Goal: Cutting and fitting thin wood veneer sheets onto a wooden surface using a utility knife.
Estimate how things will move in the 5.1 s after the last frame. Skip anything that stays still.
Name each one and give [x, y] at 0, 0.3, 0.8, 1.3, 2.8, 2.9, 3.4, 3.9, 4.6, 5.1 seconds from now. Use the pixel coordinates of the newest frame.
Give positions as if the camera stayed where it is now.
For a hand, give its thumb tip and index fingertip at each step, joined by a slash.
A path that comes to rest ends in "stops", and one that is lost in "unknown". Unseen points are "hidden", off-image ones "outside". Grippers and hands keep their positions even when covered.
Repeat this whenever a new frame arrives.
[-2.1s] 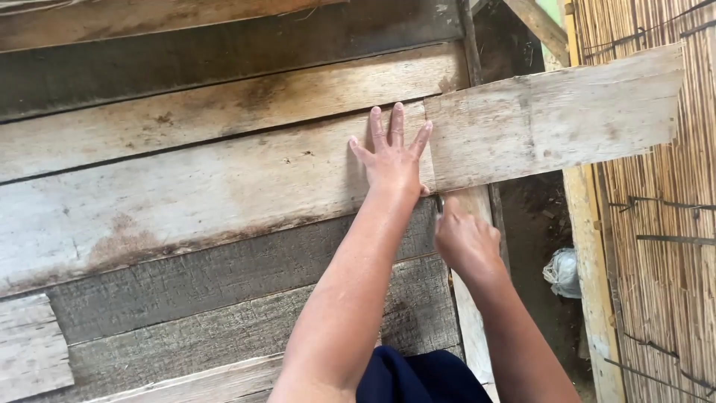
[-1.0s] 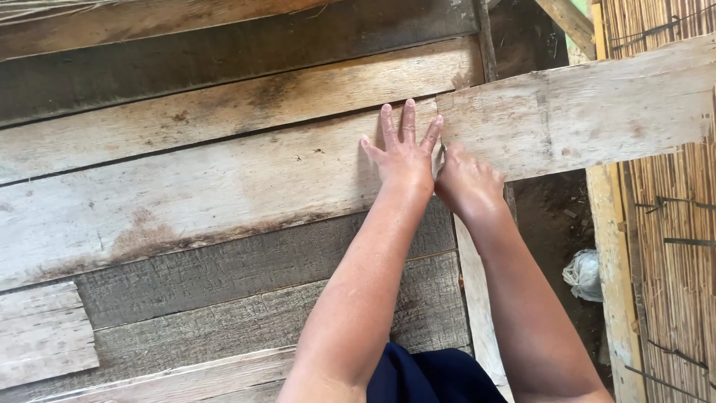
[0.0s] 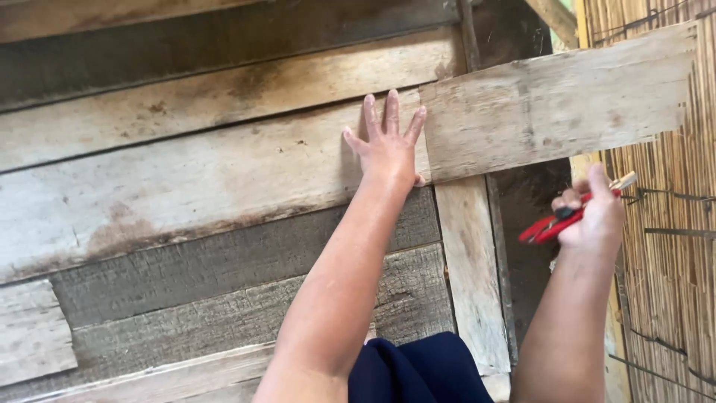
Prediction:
red utility knife: [571, 214] [567, 188] [631, 262] [511, 346] outside outside outside outside outside outside
short pale veneer piece: [556, 107] [574, 105] [621, 161] [504, 268] outside outside [268, 352] [253, 375] outside outside
left hand: [418, 185]/[422, 108] [421, 183]/[410, 103] [424, 181]/[414, 104] [417, 175]/[408, 123] outside outside outside outside outside outside
right hand: [596, 163]/[588, 174] [601, 139]/[594, 167] [704, 204]/[704, 228] [534, 302]/[535, 318] outside outside outside outside outside outside/[140, 388]

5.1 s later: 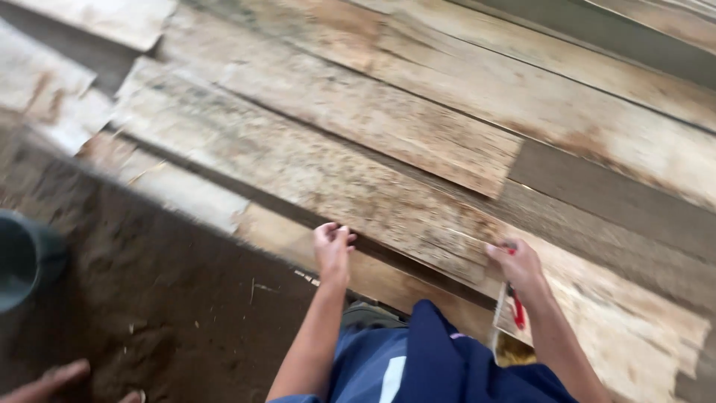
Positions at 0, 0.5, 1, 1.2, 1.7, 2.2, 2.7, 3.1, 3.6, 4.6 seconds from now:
red utility knife: [516, 293] [573, 304] [604, 339] [618, 355] [646, 352] [707, 335] [692, 310] [694, 308] [693, 309] [670, 314]
long dark-speckled veneer strip: [308, 174] [347, 182] [483, 186] [528, 199] [636, 244] [707, 251] [697, 238] [691, 238] [689, 236] [703, 253]
left hand: [347, 227]/[336, 224] [310, 216]/[322, 214] [407, 196]/[402, 201] [503, 230]/[502, 245] [634, 274]/[636, 286] [549, 211]/[538, 209] [528, 191]/[528, 165] [563, 202]/[559, 171] [550, 198]/[556, 165] [524, 201]/[523, 169]
right hand: [486, 248]/[498, 244] [553, 257]/[562, 257] [652, 327]/[645, 315] [649, 319]/[645, 301] [699, 319]/[689, 325] outside outside outside outside [707, 292]/outside

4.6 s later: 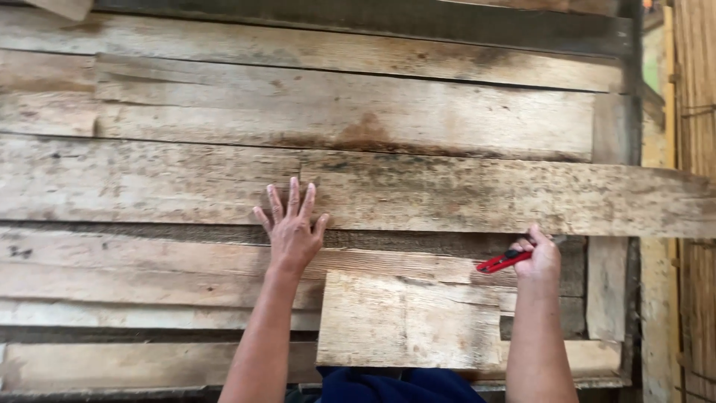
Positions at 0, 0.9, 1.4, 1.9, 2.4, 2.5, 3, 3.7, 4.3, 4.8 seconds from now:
red utility knife: [512, 256] [523, 266] [546, 350] [621, 330] [634, 232] [625, 220] [609, 207] [613, 228] [623, 270] [627, 266]
long dark-speckled veneer strip: [515, 196] [512, 194] [496, 192] stops
left hand: [325, 220]/[313, 186] [328, 219]/[311, 189] [326, 217]/[324, 180] [537, 221]/[539, 181] [585, 224]/[582, 186] [584, 224]/[582, 186] [576, 235]/[580, 186] [580, 234]/[578, 186] stops
right hand: [534, 226]/[542, 235] [541, 230]/[542, 237] [553, 303]/[536, 304] [631, 292]/[614, 287] [631, 202]/[624, 210] [623, 191]/[617, 200] [605, 179]/[604, 188] [604, 196]/[603, 204] [613, 234]/[612, 244] [617, 233]/[617, 243]

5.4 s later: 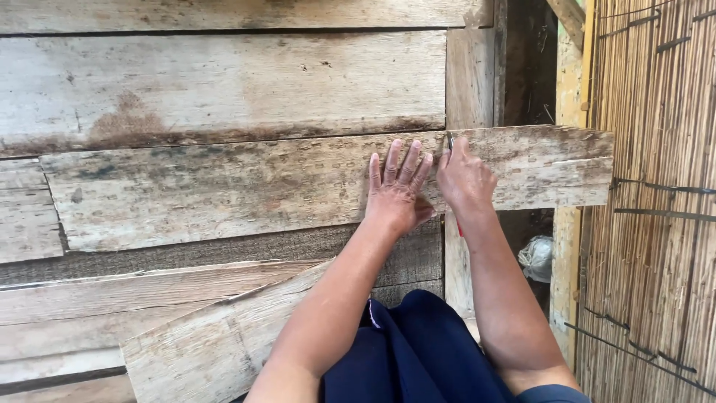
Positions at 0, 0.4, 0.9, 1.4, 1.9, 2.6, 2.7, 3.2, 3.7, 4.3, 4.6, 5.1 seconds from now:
red utility knife: [455, 188] [454, 187] [458, 214] [457, 233] [454, 229] [455, 231] [455, 231] [460, 237] [450, 215] [538, 255] [523, 241] [594, 287]
short speckled veneer piece: hidden hidden hidden hidden hidden hidden hidden hidden hidden [530, 170] [552, 171] [634, 226]
right hand: [444, 151]/[453, 158] [444, 150]/[452, 157] [446, 173]/[452, 178] [445, 195]/[454, 201] [446, 194]/[454, 202] [445, 199]/[454, 206] [446, 198]/[453, 205] [446, 199]/[454, 204] [450, 224]/[454, 229] [559, 215]/[550, 215] [537, 210]/[549, 212] [640, 257]/[640, 272]

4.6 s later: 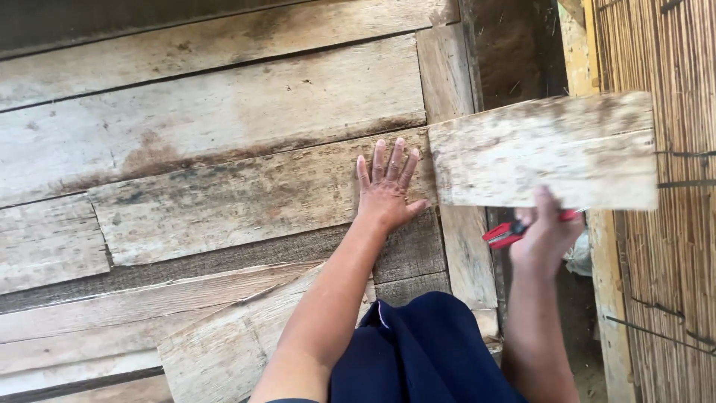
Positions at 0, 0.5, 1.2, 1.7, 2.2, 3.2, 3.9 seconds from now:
red utility knife: [522, 228] [601, 268] [559, 309] [443, 161] [434, 162] [554, 266] [405, 324]
short pale veneer piece: [246, 347] [246, 347] [246, 347] [246, 347] [246, 347] [246, 347] [227, 355]
short speckled veneer piece: [543, 154] [634, 199] [437, 258] [437, 258] [437, 258] [453, 251] [351, 294]
left hand: [425, 207]/[415, 156] [429, 208]/[414, 156] [428, 209]/[418, 160] [425, 204]/[417, 159] [424, 203]/[416, 158] [398, 209]/[404, 167] outside/[121, 384]
right hand: [532, 195]/[545, 196] [645, 231]/[647, 247] [558, 293]/[551, 287] [436, 174]/[449, 176] [435, 179]/[444, 181] [527, 263]/[532, 255] [381, 330]/[388, 323]

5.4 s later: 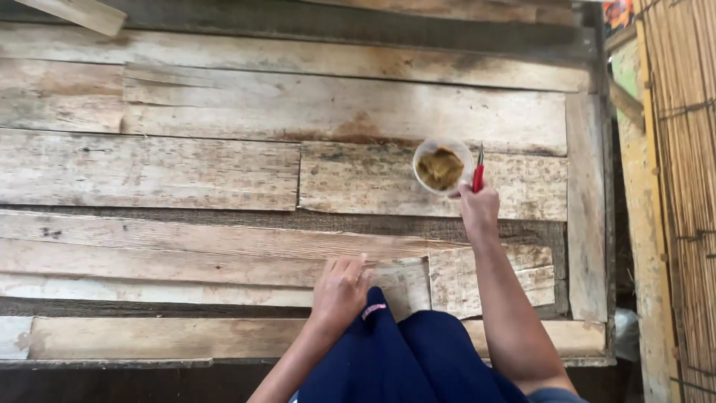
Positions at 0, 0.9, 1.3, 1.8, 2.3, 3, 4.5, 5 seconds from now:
red utility knife: [478, 176] [481, 254] [477, 258] [489, 252] [354, 234] [373, 261] hidden [351, 247]
short pale veneer piece: [392, 285] [381, 288] [383, 291] [253, 295] stops
short speckled veneer piece: [490, 280] [492, 282] [482, 281] [473, 293] [368, 296] [343, 312] hidden [341, 303]
long pinkish grained veneer strip: [213, 252] [213, 252] [213, 252] [213, 252] [213, 252] [126, 266] [151, 205] [135, 264]
long whitish veneer strip: [190, 292] [190, 292] [190, 292] [190, 292] [134, 299] [180, 293] [179, 314] [256, 316]
left hand: [368, 272]/[365, 256] [344, 295]/[338, 286] [356, 288]/[352, 281] [274, 293]/[266, 294] [194, 301]/[186, 307] [207, 298]/[211, 296] [214, 349]/[216, 361] [217, 316]/[225, 312]
right hand: [459, 185]/[457, 190] [483, 272]/[480, 266] [470, 270]/[471, 250] [475, 272]/[479, 251] [349, 262]/[363, 259] [349, 287]/[369, 269] unknown

